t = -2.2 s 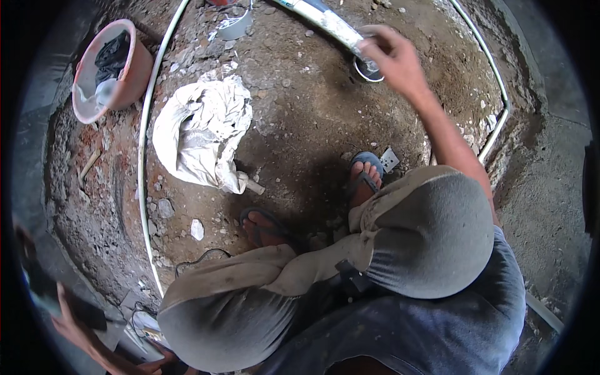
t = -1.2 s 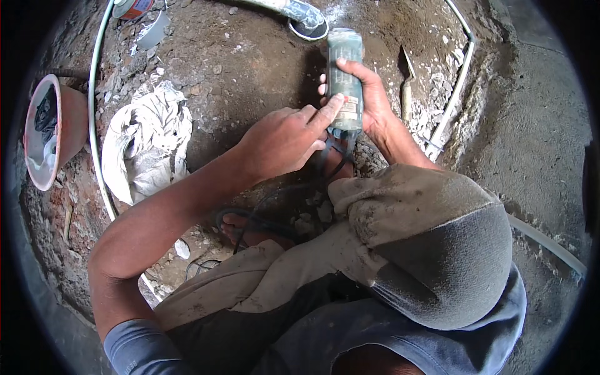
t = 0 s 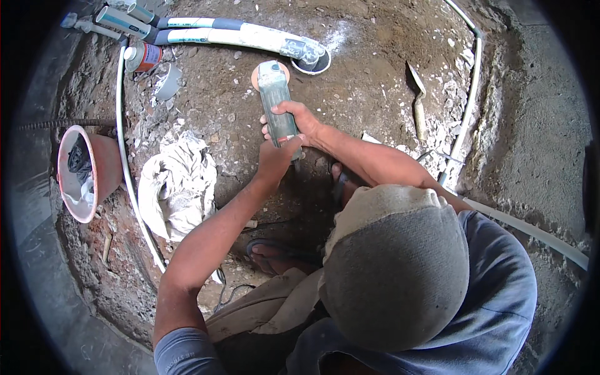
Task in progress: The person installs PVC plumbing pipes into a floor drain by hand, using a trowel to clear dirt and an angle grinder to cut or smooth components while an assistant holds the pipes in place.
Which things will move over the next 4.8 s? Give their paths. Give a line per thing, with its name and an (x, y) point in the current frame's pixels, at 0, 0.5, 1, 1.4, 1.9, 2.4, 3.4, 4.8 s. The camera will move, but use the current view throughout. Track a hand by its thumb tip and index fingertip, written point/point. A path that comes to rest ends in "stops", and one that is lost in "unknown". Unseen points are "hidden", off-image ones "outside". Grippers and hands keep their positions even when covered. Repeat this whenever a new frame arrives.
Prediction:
green angle grinder: (278, 108) (282, 100) (283, 99) (283, 99) (283, 102) (287, 102) (293, 105) (303, 112)
left hand: (301, 138)/(297, 137) (299, 132)/(296, 131) (301, 130)/(298, 130) (301, 129)/(300, 131) (302, 133)/(300, 134) (306, 133)/(305, 134) (312, 136)/(310, 136) (322, 144)/(316, 140)
right hand: (275, 108)/(267, 111) (277, 99)/(269, 104) (278, 97)/(271, 103) (279, 98)/(272, 103) (280, 101)/(273, 106) (283, 102)/(277, 107) (290, 105)/(282, 110) (299, 113)/(293, 118)

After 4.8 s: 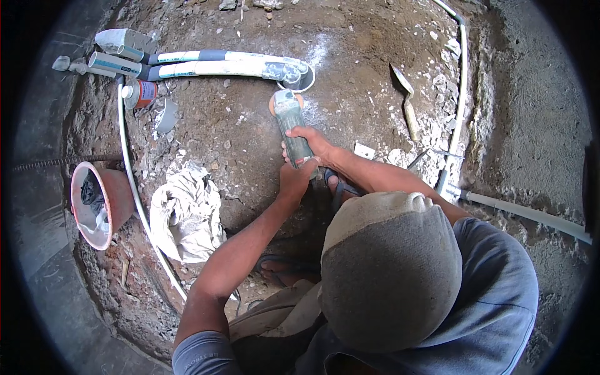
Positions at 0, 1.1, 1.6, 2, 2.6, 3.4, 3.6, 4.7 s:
green angle grinder: (294, 131) (297, 146) (326, 125) (338, 130) (332, 135) (322, 123) (322, 125) (338, 123)
left hand: (316, 160)/(311, 156) (323, 187)/(324, 190) (349, 175)/(346, 170) (349, 172)/(336, 167) (345, 176)/(350, 176) (348, 163)/(348, 168) (350, 161)/(349, 166) (354, 165)/(353, 169)
right hand: (290, 133)/(286, 137) (292, 159)/(290, 156) (319, 137)/(319, 134) (334, 122)/(328, 129) (331, 119)/(318, 125) (310, 124)/(316, 123) (308, 124)/(315, 124) (327, 120)/(331, 120)

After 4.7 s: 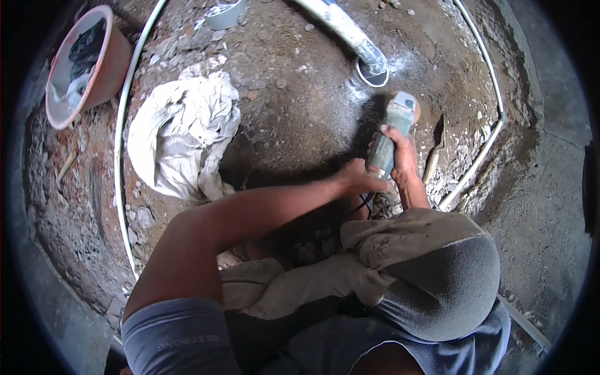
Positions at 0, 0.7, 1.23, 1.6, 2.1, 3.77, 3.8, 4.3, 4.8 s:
green angle grinder: (392, 134) (423, 138) (429, 141) (406, 131) (367, 124) (347, 101) (340, 96) (324, 64) (329, 65)
small PVC offcut strip: hidden (358, 75) (310, 41) (256, 24) (168, 14) stops
left hand: (385, 178)/(375, 179) (368, 82)/(354, 85) (317, 58)/(308, 58) (217, 22)/(208, 25) (304, 33)/(300, 41) (321, 57)/(315, 77) (320, 59)/(315, 82) (331, 103)/(317, 98) (318, 106)/(307, 102)
right hand: (388, 126)/(385, 127) (425, 125)/(417, 126) (432, 130)/(423, 130) (416, 125)/(403, 119) (375, 119)/(354, 116) (353, 98)/(337, 94) (344, 91)/(329, 87) (322, 57)/(307, 61) (330, 57)/(316, 59)

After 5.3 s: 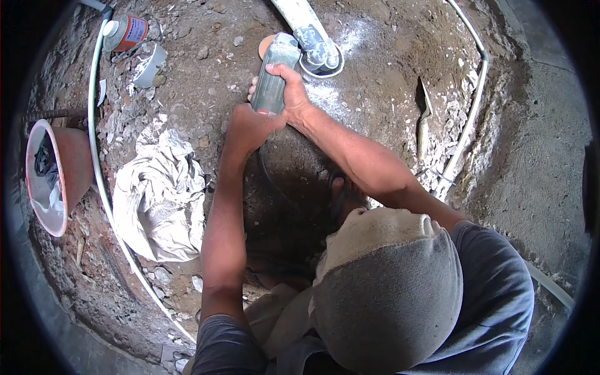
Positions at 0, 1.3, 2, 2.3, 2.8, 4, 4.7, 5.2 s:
green angle grinder: (274, 77) (278, 78) (401, 92) (417, 115) (432, 128) hidden hidden hidden
white and grey twin PVC pipe assembly: (295, 13) (295, 13) (295, 13) outside (230, 7) outside stops
left hand: (278, 122)/(265, 122) (285, 122)/(272, 123) (289, 51)/(286, 47) (325, 11)/(308, 10) (308, 17)/(286, 22) outside unknown
right hand: (271, 67)/(259, 73) (273, 71)/(264, 76) (408, 77)/(386, 75) (425, 108)/(406, 104) (436, 120)/(419, 116) unknown

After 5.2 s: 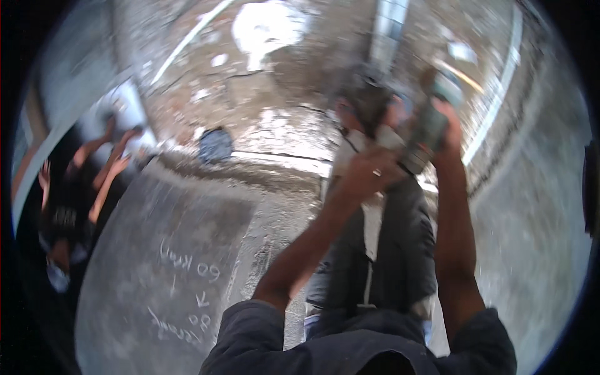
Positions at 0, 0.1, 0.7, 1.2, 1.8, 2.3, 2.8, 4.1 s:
green angle grinder: (431, 124) (420, 122) (426, 138) (471, 150) (492, 156) (476, 151) (470, 156) (460, 147)
left hand: (395, 173)/(397, 152) (394, 179)/(393, 152) (387, 207)/(384, 181) (430, 195)/(435, 179) (458, 170)/(457, 163) (433, 159)/(433, 150) (428, 149)/(426, 144) (435, 134)/(435, 135)
right hand: (437, 100)/(425, 102) (429, 98)/(418, 101) (428, 123)/(413, 119) (477, 137)/(462, 134) (494, 147)/(482, 147) (480, 146)/(469, 143) (472, 150)/(463, 150) (463, 142)/(453, 140)

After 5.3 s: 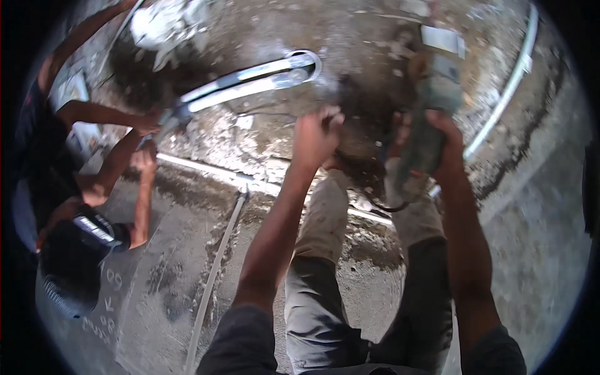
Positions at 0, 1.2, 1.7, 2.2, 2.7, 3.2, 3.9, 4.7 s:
green angle grinder: (427, 127) (402, 42) (376, 28) (366, 33) (349, 39) (343, 41) (341, 43) (335, 41)
left hand: (340, 120)/(341, 113) (322, 37)/(319, 39) (385, 81)/(365, 47) (379, 78)/(374, 53) (378, 65)/(378, 62) (384, 53)/(385, 52) (380, 50)/(383, 50) (376, 46)/(378, 47)
right hand: (433, 114)/(412, 114) (399, 29)/(385, 33) (362, 14)/(358, 17) (351, 17)/(350, 19) (340, 39)/(338, 37) (340, 50)/(337, 43) (338, 53)/(335, 46) (332, 51)/(332, 46)

